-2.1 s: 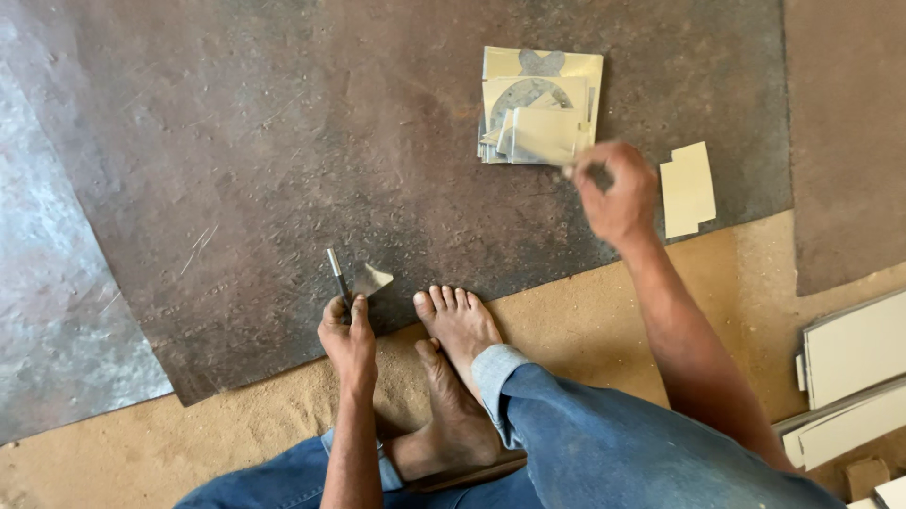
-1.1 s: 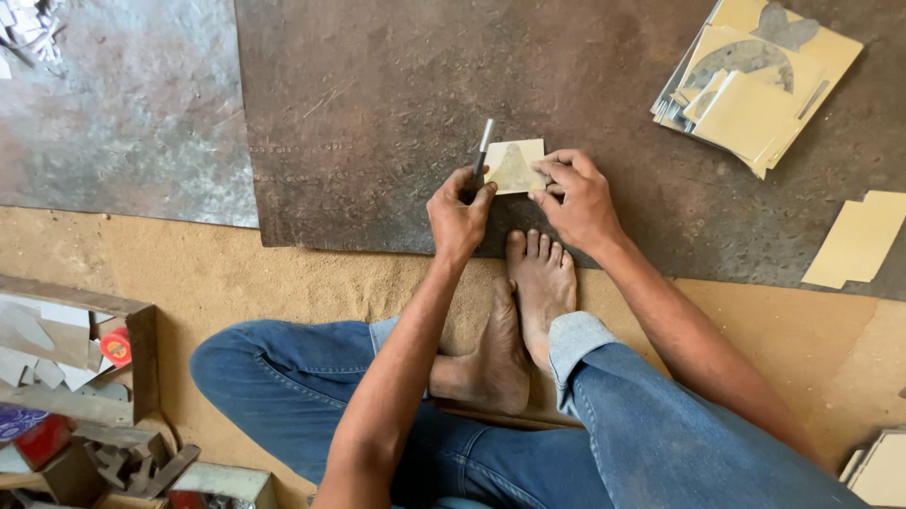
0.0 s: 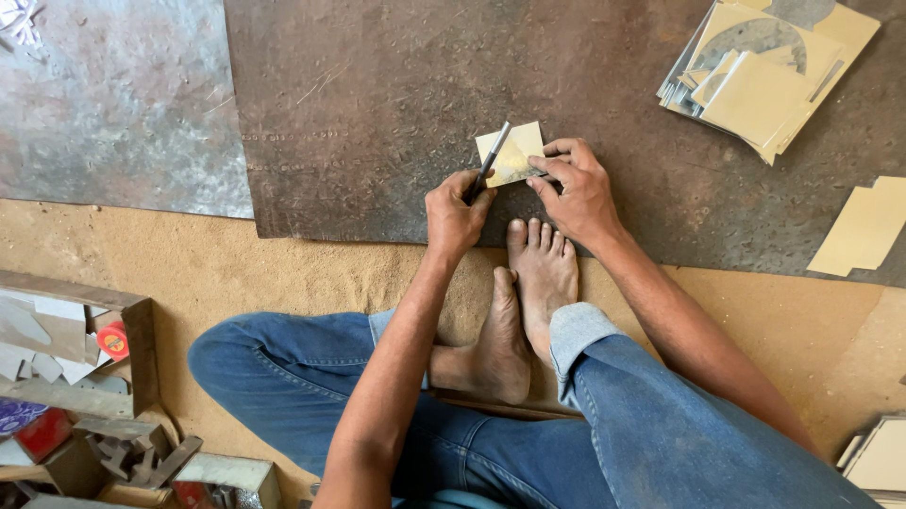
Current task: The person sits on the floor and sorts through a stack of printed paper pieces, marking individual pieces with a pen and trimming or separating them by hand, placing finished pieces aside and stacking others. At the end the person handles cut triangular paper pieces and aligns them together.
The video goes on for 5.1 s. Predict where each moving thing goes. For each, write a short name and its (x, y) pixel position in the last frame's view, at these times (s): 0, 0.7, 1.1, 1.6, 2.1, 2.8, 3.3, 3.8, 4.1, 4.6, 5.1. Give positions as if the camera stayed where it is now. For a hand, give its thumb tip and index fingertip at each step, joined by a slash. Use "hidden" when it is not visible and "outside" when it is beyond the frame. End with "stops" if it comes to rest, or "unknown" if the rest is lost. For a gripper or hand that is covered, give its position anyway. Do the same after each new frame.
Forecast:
black and silver pen: (490, 158) (505, 166) (469, 155) (451, 173) (547, 145) (532, 129) (451, 109) (444, 150) (448, 178) (459, 242) (467, 289)
triangular template: (512, 161) (509, 153) (510, 152) (519, 159) hidden hidden (520, 165) (518, 163) (520, 165) (519, 166) (526, 211)
small square sheet: (510, 151) (509, 146) (512, 146) (525, 148) hidden hidden (522, 163) (524, 160) (527, 161) (521, 161) (520, 215)
left hand: (492, 190)/(486, 171) (493, 185)/(490, 170) (471, 183)/(453, 193) (498, 159)/(502, 148) (533, 176)/(544, 173) (537, 172)/(540, 167) (488, 141)/(492, 140) (498, 150)/(497, 143) (499, 162)/(492, 158) (492, 211)/(489, 205) (432, 300)/(443, 289)
right hand: (533, 183)/(531, 162) (534, 172)/(532, 165) (523, 194)/(511, 165) (524, 200)/(519, 173) (515, 223)/(517, 204) (527, 230)/(526, 211) (530, 216)/(526, 192) (533, 214)/(519, 185) (532, 213)/(519, 185) (531, 212)/(516, 181) (553, 220)/(538, 200)

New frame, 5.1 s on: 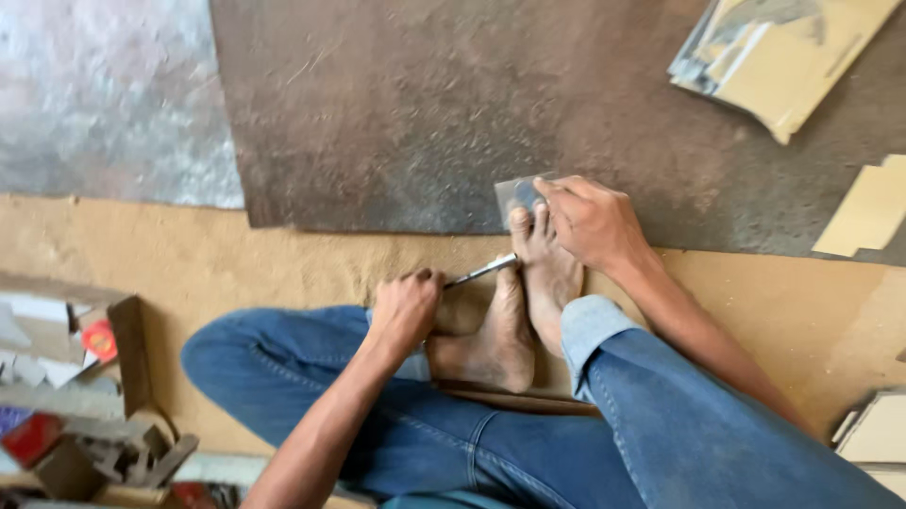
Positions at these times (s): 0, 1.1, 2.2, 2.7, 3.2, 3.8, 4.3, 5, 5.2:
small square sheet: (521, 199) (459, 162) (495, 148) (536, 165) (488, 156) (502, 150) (500, 151) (808, 305) (803, 300)
small square sheet: hidden (702, 140) (596, 144) stops
left hand: (430, 288)/(441, 276) (430, 161)/(431, 161) (464, 155)/(465, 155) (504, 173)/(503, 171) (460, 164)/(459, 162) (461, 166)/(462, 147) (465, 159)/(461, 143) (492, 223)/(507, 174) (484, 224)/(508, 187)
right hand: (554, 204)/(539, 183) (729, 144)/(741, 132) (628, 139)/(630, 142) (574, 174)/(569, 170) (598, 172)/(639, 134) (524, 155)/(527, 133) (525, 160)/(521, 147) (780, 325)/(778, 323) (774, 320)/(773, 316)

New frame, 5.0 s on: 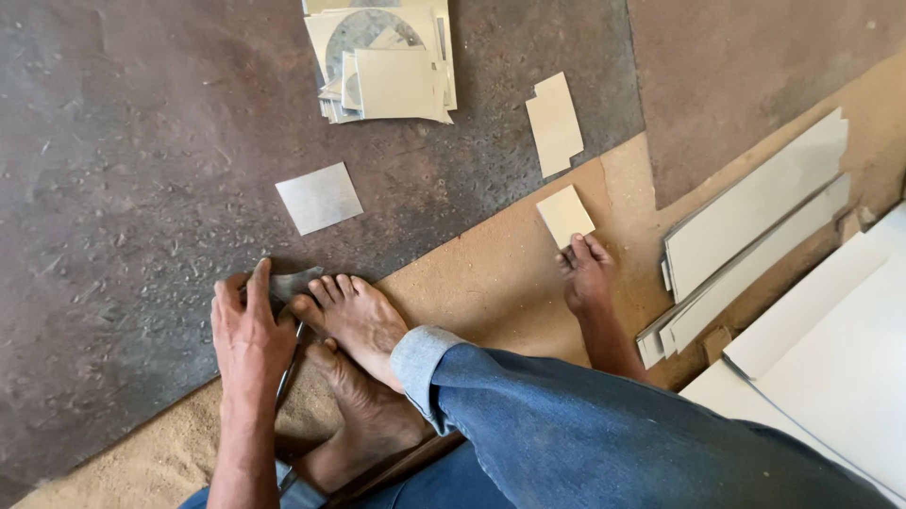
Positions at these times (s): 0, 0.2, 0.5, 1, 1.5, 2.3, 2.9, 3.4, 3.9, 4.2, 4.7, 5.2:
triangular template: (292, 284) (293, 284) (297, 284) (288, 291) (230, 297) (244, 237) (257, 237) (260, 237) (258, 237) (256, 234) (248, 232) (247, 227)
small square sheet: (319, 198) (319, 198) (319, 198) (314, 195) (293, 226) (237, 231) (240, 233) (241, 233) (238, 234) (239, 231) (236, 227) (238, 224)
left hand: (285, 311)/(265, 263) (278, 317)/(273, 274) (279, 321)/(279, 284) (291, 317)/(272, 286) (223, 311)/(224, 305) (237, 254)/(221, 256) (264, 272)/(242, 256) (266, 273)/(247, 259) (263, 272)/(246, 258) (264, 269)/(247, 257) (258, 273)/(250, 259) (294, 386)/(282, 380)
right hand: (576, 233)/(575, 231) (571, 231)/(570, 227) (582, 232)/(587, 226) (350, 216)/(336, 154) (339, 226)/(344, 217) (289, 251)/(262, 199) (295, 240)/(276, 223) (296, 245)/(280, 226) (293, 243)/(275, 225) (292, 241)/(275, 224) (287, 260)/(261, 243) (292, 271)/(257, 247)

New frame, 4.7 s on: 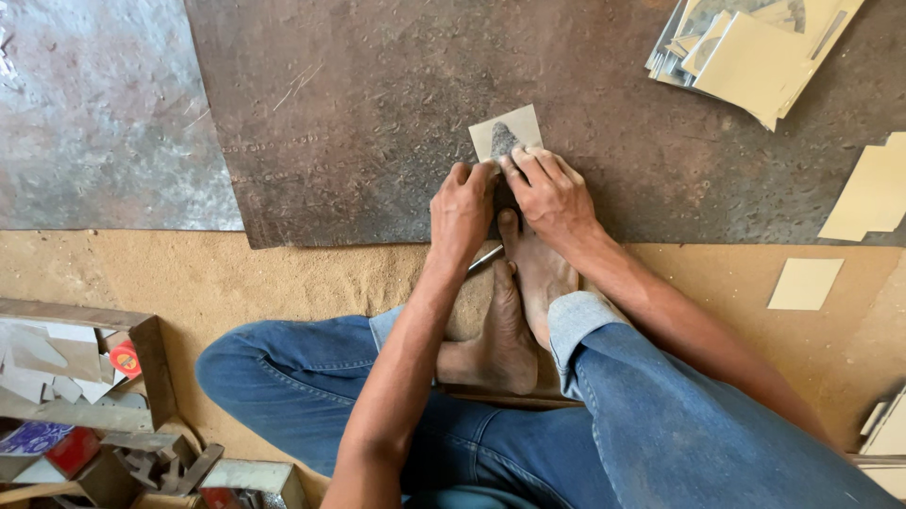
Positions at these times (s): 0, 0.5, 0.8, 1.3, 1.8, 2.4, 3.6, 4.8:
black and silver pen: (481, 262) (461, 271) (387, 242) (543, 127) (550, 121) (425, 118) (452, 240) (462, 271)
triangular template: (504, 144) (504, 140) (504, 139) hidden hidden (506, 144) (507, 146) (513, 204)
small square sheet: (507, 136) (508, 134) (507, 135) hidden hidden (514, 146) (513, 143) (513, 199)
left hand: (487, 182)/(489, 168) (453, 287)/(448, 278) (406, 216)/(406, 207) (534, 156)/(541, 153) (539, 153)/(548, 150) (476, 129)/(476, 125) (480, 204)/(478, 198) (472, 195)/(495, 162)
right hand: (518, 184)/(508, 159) (513, 196)/(500, 160) (516, 193)/(502, 160) (509, 206)/(510, 181) (519, 207)/(517, 186) (517, 201)/(509, 167) (519, 197)/(506, 167) (732, 109)/(796, 40)

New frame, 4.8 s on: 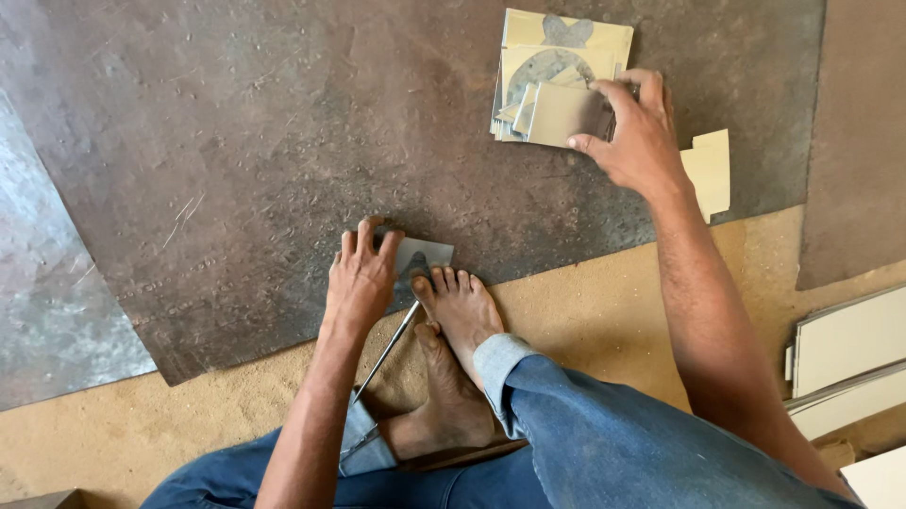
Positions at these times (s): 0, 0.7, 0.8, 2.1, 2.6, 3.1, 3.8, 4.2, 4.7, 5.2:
black and silver pen: (386, 351) (386, 351) (386, 351) (386, 351) (386, 351) (386, 351) (377, 322) (392, 270) (442, 222) (322, 255)
triangular template: (415, 270) (415, 270) (415, 270) (288, 308) (59, 491) hidden hidden hidden hidden hidden
small square sheet: (420, 262) (424, 228) (436, 229) (666, 284) hidden hidden hidden hidden (681, 283) (681, 283)
rounded grey template: hidden (557, 113) (557, 113) (557, 113) hidden hidden (571, 101) (611, 108) (500, 219) (359, 243)
small rectangular sheet: hidden (565, 114) (565, 114) (565, 114) (565, 114) (565, 114) (565, 114) (565, 114) (565, 114) (618, 114)
left hand: (382, 268)/(394, 234) (400, 238)/(401, 225) (412, 227)/(409, 217) (295, 321)/(298, 329) outside (310, 381)/(289, 364) (373, 342)/(367, 333) (402, 284)/(390, 308) (466, 249)/(465, 242) (348, 266)/(351, 267)
right hand: (572, 145)/(597, 86) (474, 209)/(471, 203) (462, 211)/(459, 205) (694, 300)/(683, 299) unknown

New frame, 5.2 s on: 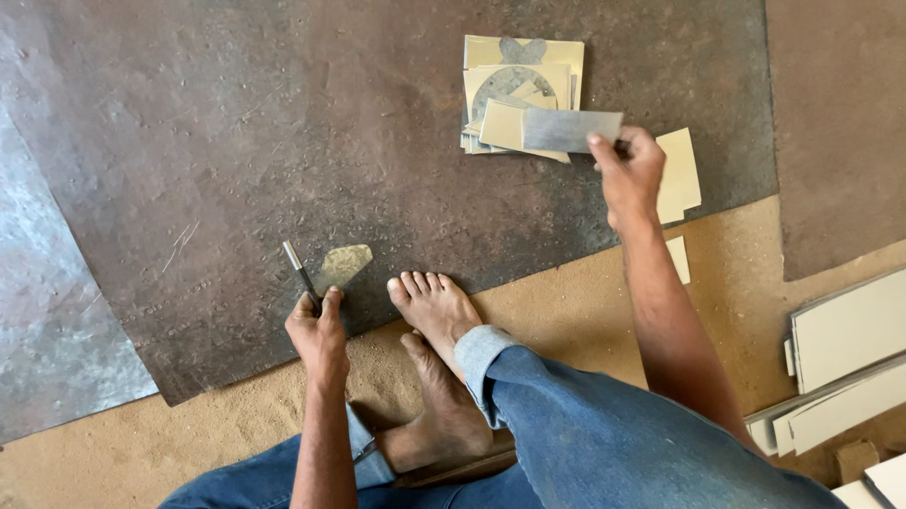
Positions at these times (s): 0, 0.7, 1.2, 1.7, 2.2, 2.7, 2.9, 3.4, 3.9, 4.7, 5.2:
black and silver pen: (303, 277) (334, 239) (355, 234) (350, 227) (356, 233) (339, 232) (262, 321) (402, 197) (380, 174) (316, 251) (337, 323)
rounded grey template: (341, 266) (397, 230) (406, 226) (403, 223) (401, 222) (399, 221) (401, 223) (402, 230) (403, 237) (421, 220) (416, 224)
small rectangular sheet: (571, 131) (398, 226) (392, 218) (393, 216) (393, 219) (394, 218) (393, 220) (396, 227) (399, 234) (410, 218) (404, 222)
left hand: (332, 288)/(335, 289) (359, 257)/(349, 247) (375, 256)/(356, 238) (372, 253)/(353, 232) (375, 253)/(357, 233) (358, 258)/(339, 254) (284, 265)/(310, 275) (417, 219)/(422, 216) (403, 202)/(407, 201) (363, 227)/(358, 222) (364, 272)/(357, 272)
right hand: (588, 145)/(598, 140) (423, 219)/(423, 220) (416, 238)/(407, 209) (416, 237)/(412, 213) (416, 233)/(411, 217) (405, 250)/(386, 228) (404, 260)/(379, 234) (404, 269)/(399, 248) (407, 259)/(387, 239) stops

